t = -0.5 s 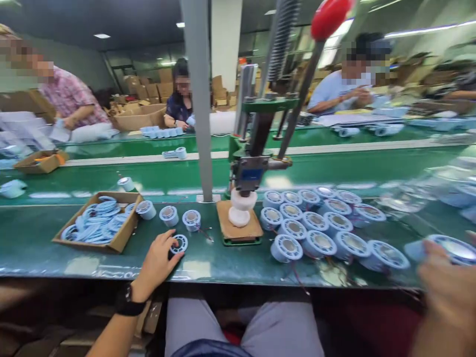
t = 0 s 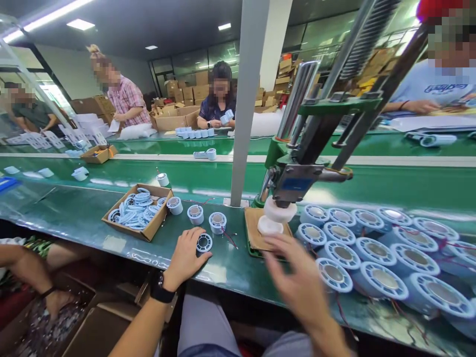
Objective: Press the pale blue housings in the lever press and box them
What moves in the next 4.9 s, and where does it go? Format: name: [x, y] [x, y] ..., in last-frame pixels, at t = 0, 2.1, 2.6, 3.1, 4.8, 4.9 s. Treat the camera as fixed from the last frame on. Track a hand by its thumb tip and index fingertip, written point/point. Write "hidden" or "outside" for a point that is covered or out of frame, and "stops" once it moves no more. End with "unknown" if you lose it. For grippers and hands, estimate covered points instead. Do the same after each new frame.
press lever with red knob: [440, 6] outside outside outside outside outside
pale blue round housing: [217, 222] [272, 221] [270, 224] [270, 224] hidden hidden
pale blue round housing: [196, 213] [196, 213] [196, 213] [220, 213] [221, 223] [221, 223]
pale blue round housing: [163, 179] [163, 179] [179, 182] [174, 205] stops
left hand: [207, 251]/[207, 233] [280, 228]/[273, 205] [191, 164]/[188, 160] [218, 216]/[224, 204] [195, 249]/[193, 230] [195, 255]/[193, 234]
right hand: [257, 244]/[252, 228] outside unknown

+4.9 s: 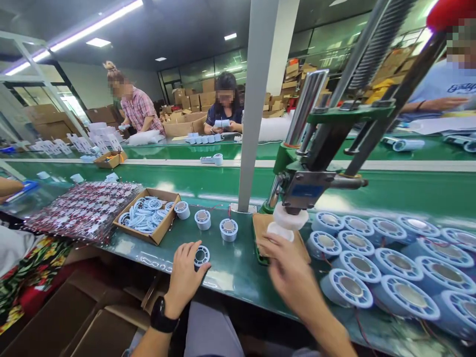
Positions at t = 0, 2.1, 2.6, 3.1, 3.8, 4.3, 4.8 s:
press lever with red knob: [454, 12] outside outside outside stops
pale blue round housing: [228, 229] [283, 232] [280, 232] [280, 232] [300, 235] outside hidden
pale blue round housing: [202, 219] [202, 219] [205, 215] [244, 221] stops
pale blue slotted ring: [201, 256] hidden hidden hidden [301, 231] outside hidden
left hand: [202, 261]/[200, 240] [295, 236]/[292, 216] [211, 219]/[205, 213] [181, 198]/[186, 190] [202, 237]/[213, 237] [214, 249]/[212, 246] [213, 254]/[218, 241]
right hand: [271, 256]/[252, 235] outside/[386, 3] unknown

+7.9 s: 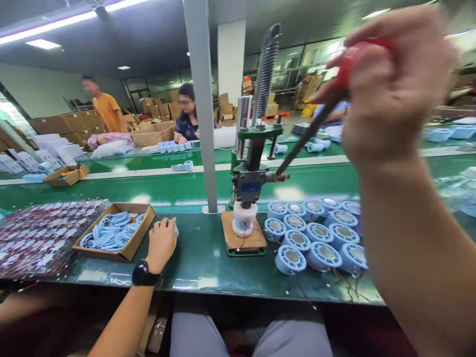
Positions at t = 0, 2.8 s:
pale blue round housing: [174, 230] [210, 233]
left hand: [172, 232]/[175, 220] [183, 266]/[183, 246]

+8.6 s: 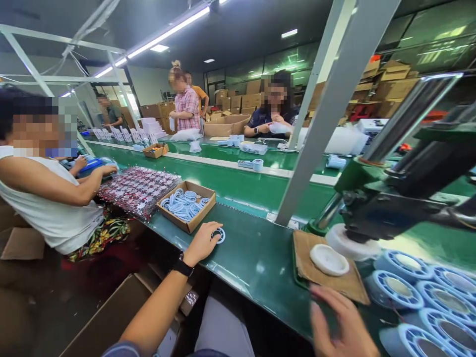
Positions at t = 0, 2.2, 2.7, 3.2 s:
pale blue slotted ring: [218, 235] [224, 245] [221, 245] [219, 250]
left hand: [216, 235]/[223, 226] [231, 254]/[226, 235] [227, 250]/[215, 234] [215, 252]/[210, 236]

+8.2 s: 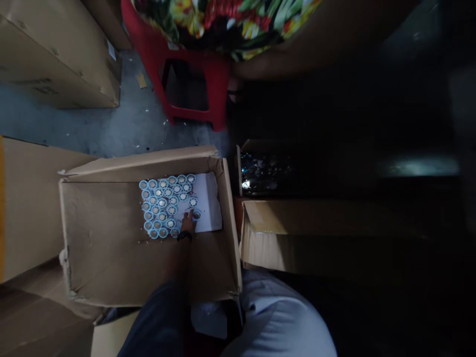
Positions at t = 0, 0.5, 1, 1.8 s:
handful of pale blue housings: [194, 214] [195, 209] [188, 242] hidden
left hand: [197, 220]/[194, 213] [207, 218]/[203, 211] [194, 240]/[193, 223] unknown

